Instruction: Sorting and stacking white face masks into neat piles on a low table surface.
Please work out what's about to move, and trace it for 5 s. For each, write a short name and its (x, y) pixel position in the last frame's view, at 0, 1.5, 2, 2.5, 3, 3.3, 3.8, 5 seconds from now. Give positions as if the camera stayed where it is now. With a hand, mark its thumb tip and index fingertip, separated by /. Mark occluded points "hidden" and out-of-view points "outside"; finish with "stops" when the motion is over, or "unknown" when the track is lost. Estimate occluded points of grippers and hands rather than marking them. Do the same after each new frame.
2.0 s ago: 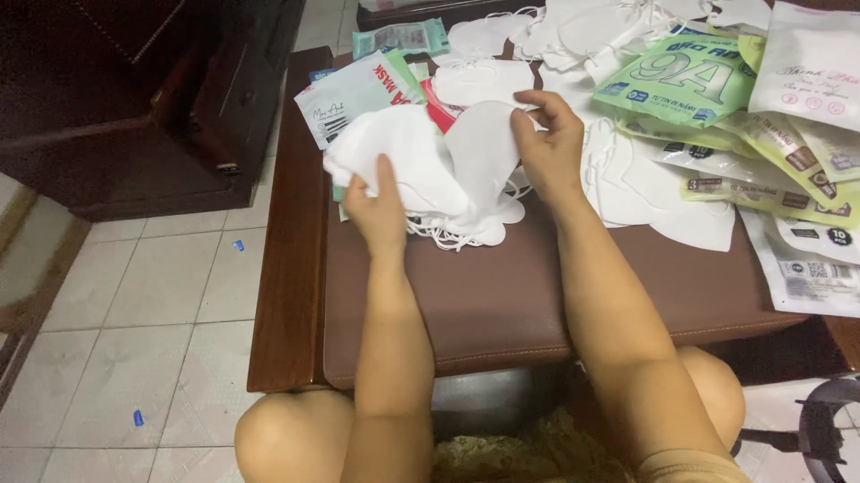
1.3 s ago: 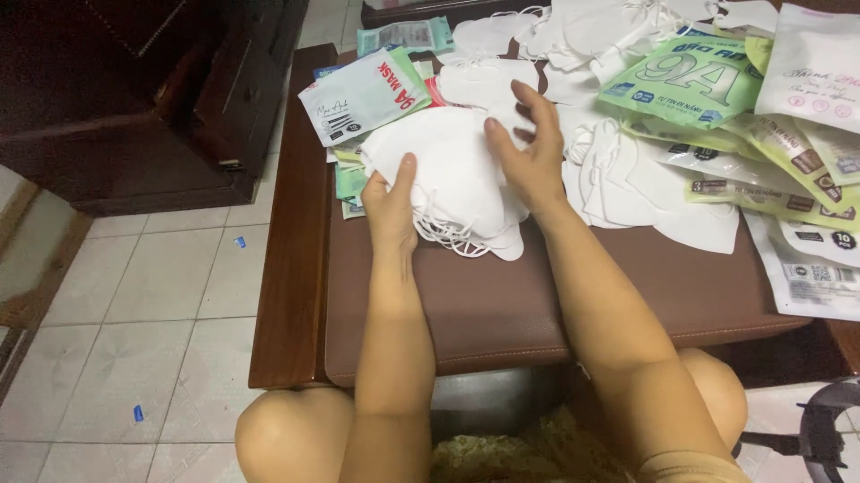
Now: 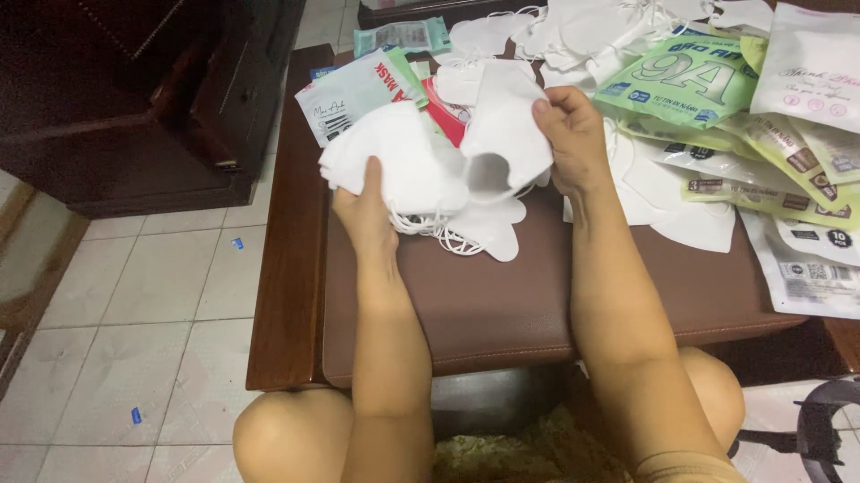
stack of white face masks: (394, 164) (384, 162) (422, 173) (374, 160) (385, 164) (426, 177) (372, 160) (428, 182)
white face mask: (484, 221) (497, 149) (436, 169) hidden hidden hidden hidden hidden
white face mask: hidden hidden hidden (456, 189) (480, 128) (437, 163) hidden hidden
white face mask: hidden hidden hidden hidden (476, 212) (469, 205) (459, 195) (468, 159)
left hand: (372, 155)/(359, 157) (363, 151)/(347, 157) (392, 157)/(378, 159) (340, 156)/(340, 159) (366, 153)/(349, 159) (409, 155)/(390, 158) (337, 154)/(343, 158) (402, 143)/(397, 151)
right hand: (537, 105)/(540, 104) (528, 116)/(536, 112) (491, 130)/(494, 126) (469, 195)/(473, 167) (506, 120)/(513, 118) (470, 143)/(472, 138) (459, 189)/(467, 159) (487, 132)/(497, 123)

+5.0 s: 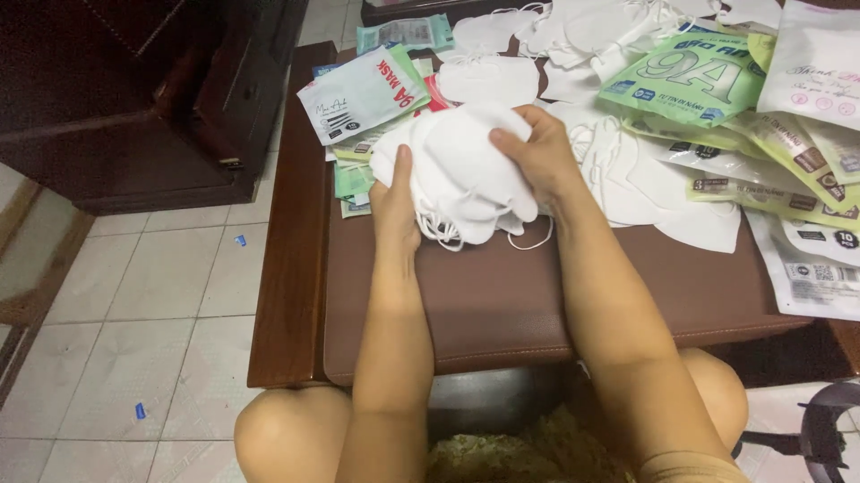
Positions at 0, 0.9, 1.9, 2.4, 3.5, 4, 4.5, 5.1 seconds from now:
stack of white face masks: (433, 181) (426, 167) (381, 159) (437, 177) (424, 168) (448, 189) (328, 165) (417, 148)
white face mask: (473, 158) (437, 160) hidden hidden hidden hidden hidden hidden
white face mask: hidden hidden (484, 154) (518, 101) hidden hidden hidden hidden
white face mask: hidden hidden (532, 194) (585, 195) (508, 223) (466, 187) hidden hidden
white face mask: hidden hidden hidden hidden hidden hidden (450, 165) (480, 153)
left hand: (407, 142)/(401, 150) (402, 152)/(385, 154) (351, 153)/(345, 160) (416, 167)/(412, 162) (409, 154)/(392, 154) (442, 157)/(427, 154) (365, 150)/(354, 149) (390, 168)/(379, 151)
right hand: (492, 132)/(502, 122) (492, 119)/(501, 116) (521, 136)/(524, 125) (554, 105)/(556, 90) (511, 205)/(509, 191) (477, 163)/(485, 149) (480, 147)/(488, 134) (487, 152)/(486, 137)

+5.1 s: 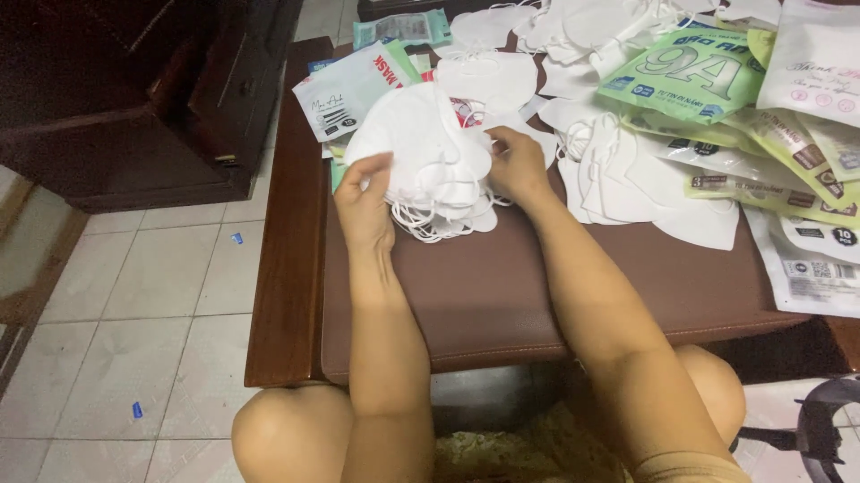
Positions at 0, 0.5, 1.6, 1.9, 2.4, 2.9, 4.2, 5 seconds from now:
stack of white face masks: (414, 150) (407, 165) (407, 162) (413, 168) (401, 158) (389, 157) (368, 152) (361, 154)
white face mask: (477, 154) (509, 101) hidden hidden hidden hidden hidden hidden
white face mask: hidden (491, 177) (486, 149) (468, 139) hidden hidden hidden hidden
white face mask: hidden hidden hidden hidden (479, 158) (486, 128) hidden hidden
white face mask: hidden hidden hidden hidden hidden hidden (482, 161) (365, 150)
left hand: (386, 170)/(376, 153) (386, 180)/(384, 159) (376, 166)/(373, 161) (386, 163)/(385, 163) (370, 159)/(371, 162) (356, 154)/(359, 157) (332, 155)/(324, 157) (322, 158)/(320, 164)
right hand: (484, 154)/(483, 139) (550, 107)/(549, 100) (514, 132)/(516, 125) (496, 128)/(508, 107) (482, 161)/(506, 117) (517, 118)/(527, 105) (503, 142)/(510, 130) (445, 169)/(460, 140)

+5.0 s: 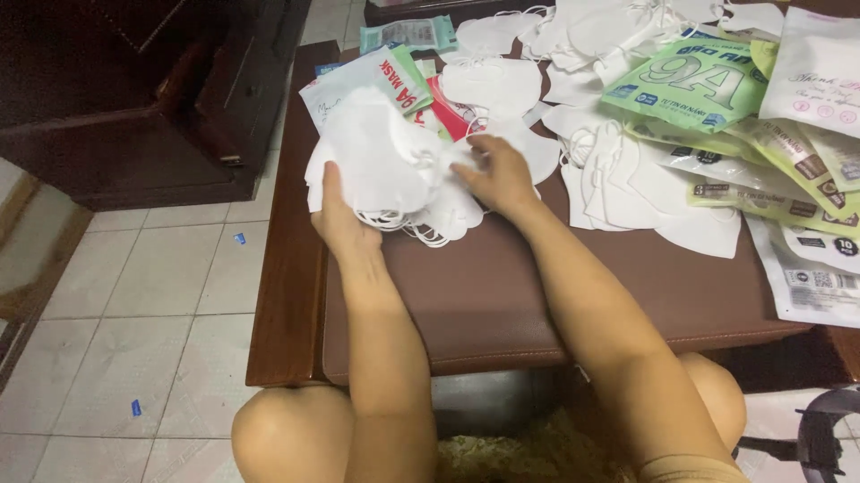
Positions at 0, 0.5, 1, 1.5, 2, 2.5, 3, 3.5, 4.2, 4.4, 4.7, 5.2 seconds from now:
stack of white face masks: (372, 154) (369, 155) (405, 167) (435, 172) (448, 174) (385, 156) (387, 158) (420, 167) (440, 175) (440, 173) (367, 156) (364, 157)
white face mask: (454, 188) (459, 169) (478, 141) (442, 164) hidden hidden hidden hidden hidden hidden hidden hidden
white face mask: hidden hidden hidden hidden hidden (491, 162) (500, 138) (452, 154) (440, 165) hidden hidden hidden
white face mask: hidden hidden hidden hidden hidden hidden hidden hidden hidden hidden (453, 181) (469, 152)
left hand: (334, 157)/(332, 163) (324, 159)/(323, 164) (383, 147)/(365, 156) (385, 146)/(389, 156) (413, 148)/(405, 155) (341, 157)/(344, 164) (348, 153)/(344, 162) (393, 148)/(383, 151) (377, 142)/(398, 143) (413, 152)/(401, 155) (323, 162)/(333, 165) (325, 157)/(326, 164)
right hand: (456, 170)/(471, 142) (487, 151)/(485, 141) (513, 121)/(513, 111) (491, 134)/(483, 126) (498, 127)/(488, 125) (508, 174)/(526, 141) (523, 144)/(544, 116) (477, 156)/(488, 132) (455, 166)/(477, 134) (461, 150)/(483, 129) (453, 182)/(470, 150) (487, 166)/(513, 124)

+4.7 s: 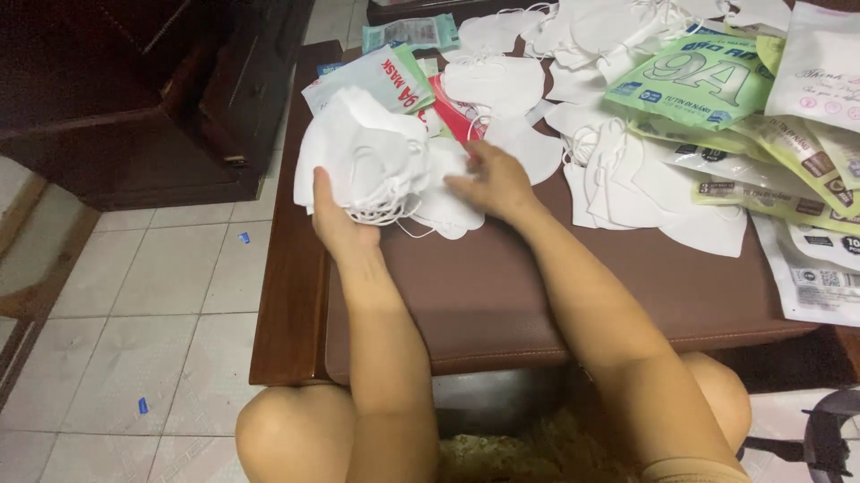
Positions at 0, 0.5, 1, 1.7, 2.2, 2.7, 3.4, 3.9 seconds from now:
stack of white face masks: (363, 157) (360, 158) (411, 169) (407, 170) (367, 162) (372, 164) (429, 178) (414, 170)
white face mask: (450, 181) (466, 151) (478, 139) (414, 163) hidden hidden hidden hidden
white face mask: hidden (449, 220) (449, 220) (449, 220) (442, 194) (491, 120) (454, 170) (420, 162)
white face mask: hidden hidden hidden hidden hidden hidden (512, 112) (506, 131)
left hand: (319, 164)/(329, 166) (321, 159)/(322, 166) (388, 150)/(373, 157) (372, 153)/(361, 160) (323, 164)/(326, 169) (335, 154)/(329, 163) (400, 153)/(394, 158) (380, 156)/(367, 161)
right hand: (450, 182)/(467, 150) (484, 165)/(510, 123) (484, 146)/(483, 118) (458, 156)/(462, 145) (454, 176)/(461, 153) (545, 110)/(542, 99) (486, 132)/(482, 133) (508, 165)/(515, 142)

